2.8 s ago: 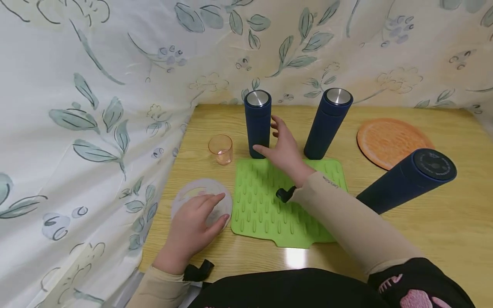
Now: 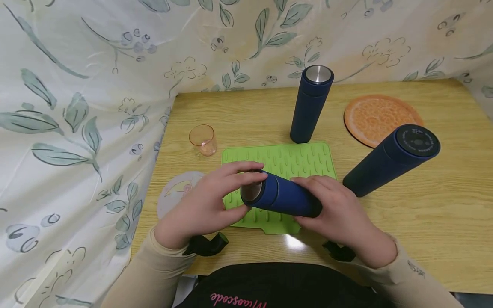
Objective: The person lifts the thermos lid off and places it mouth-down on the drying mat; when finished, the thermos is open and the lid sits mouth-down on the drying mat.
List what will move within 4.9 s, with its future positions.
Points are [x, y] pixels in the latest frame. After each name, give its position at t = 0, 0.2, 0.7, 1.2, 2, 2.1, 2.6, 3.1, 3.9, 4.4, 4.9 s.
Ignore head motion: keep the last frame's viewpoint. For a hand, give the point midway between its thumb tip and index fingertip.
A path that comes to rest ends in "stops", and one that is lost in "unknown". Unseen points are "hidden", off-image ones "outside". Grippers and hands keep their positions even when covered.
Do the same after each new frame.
navy blue thermos body: [297, 198] [291, 201] [289, 199] [290, 199] [292, 197] [292, 198] [295, 197] [291, 193] [304, 183] [280, 147] [260, 119]
navy thermos lid with silver top: [259, 190] [251, 190] [250, 192] [253, 192] [255, 191] [254, 194] [257, 191] [237, 176] stops
left hand: [260, 193] [257, 194] [252, 195] [255, 197] [256, 200] [257, 197] [254, 196] [239, 176] [238, 171] [242, 172] [236, 173]
right hand: [296, 201] [291, 204] [290, 202] [291, 202] [294, 200] [294, 202] [297, 200] [300, 198] [307, 189] [284, 149] [263, 121]

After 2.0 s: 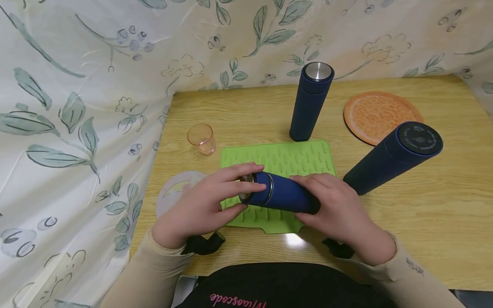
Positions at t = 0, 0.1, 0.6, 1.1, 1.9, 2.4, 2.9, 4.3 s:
navy blue thermos body: [293, 194] [294, 196] [296, 195] [293, 191] [306, 180] [281, 144] [259, 116] [237, 116]
navy thermos lid with silver top: [256, 188] [255, 192] [258, 189] [237, 174] stops
left hand: [257, 198] [258, 195] [255, 194] [240, 174] [238, 170] [242, 171] [236, 171] [218, 183]
right hand: [296, 198] [296, 199] [298, 198] [302, 196] [309, 186] [284, 145] [263, 118] [255, 130]

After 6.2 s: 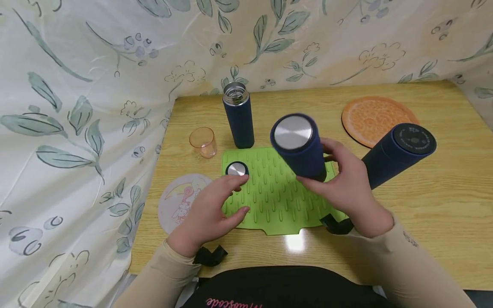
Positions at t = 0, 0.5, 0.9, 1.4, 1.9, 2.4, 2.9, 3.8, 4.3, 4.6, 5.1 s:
navy blue thermos body: [307, 161] [299, 195] [295, 197] [293, 198] [281, 199] [286, 199] [284, 203] [283, 202] [282, 201] [282, 201] [293, 181]
navy thermos lid with silver top: [295, 136] [261, 196] [258, 203] [256, 204] [241, 195] [246, 188] [245, 193] [242, 195] [240, 195] [239, 195] [235, 184]
left hand: [249, 196] [256, 202] [258, 210] [256, 212] [245, 191] [246, 193] [245, 185] [248, 193] [239, 200] [241, 191] [237, 176]
right hand: [308, 160] [300, 196] [298, 198] [296, 200] [286, 202] [284, 202] [285, 208] [285, 206] [285, 206] [284, 206] [300, 189]

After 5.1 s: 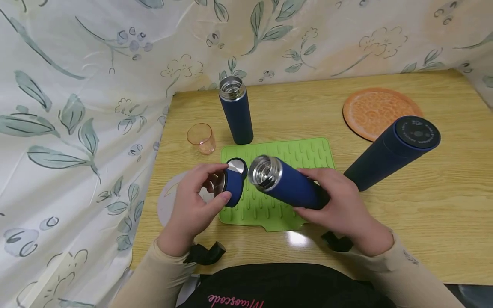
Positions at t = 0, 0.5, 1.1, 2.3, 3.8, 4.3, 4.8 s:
navy blue thermos body: [289, 184] [320, 170] [328, 166] [312, 106] [305, 109] stops
navy thermos lid with silver top: [229, 187] [260, 186] [277, 182] [260, 183] stops
left hand: [232, 177] [269, 186] [282, 182] [225, 193] [230, 194] [230, 196] [227, 197]
right hand: [296, 191] [324, 180] [330, 176] [314, 110] [324, 140] [410, 179] [401, 167]

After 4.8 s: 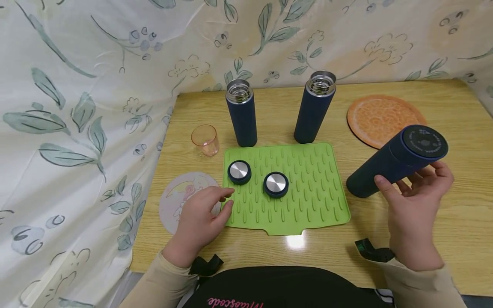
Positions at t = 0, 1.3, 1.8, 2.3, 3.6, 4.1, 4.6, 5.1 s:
navy blue thermos body: [381, 169] [326, 186] [303, 196] [302, 200] [303, 194] [301, 193] [306, 191] [307, 192]
navy thermos lid with black top: [423, 144] [295, 183] [266, 202] [264, 205] [265, 195] [263, 194] [270, 192] [269, 197]
left hand: [234, 197] [254, 196] [269, 212] [269, 213] [265, 197] [262, 192] [275, 202] [276, 203]
right hand: [406, 168] [329, 190] [303, 199] [303, 203] [305, 197] [306, 197] stops

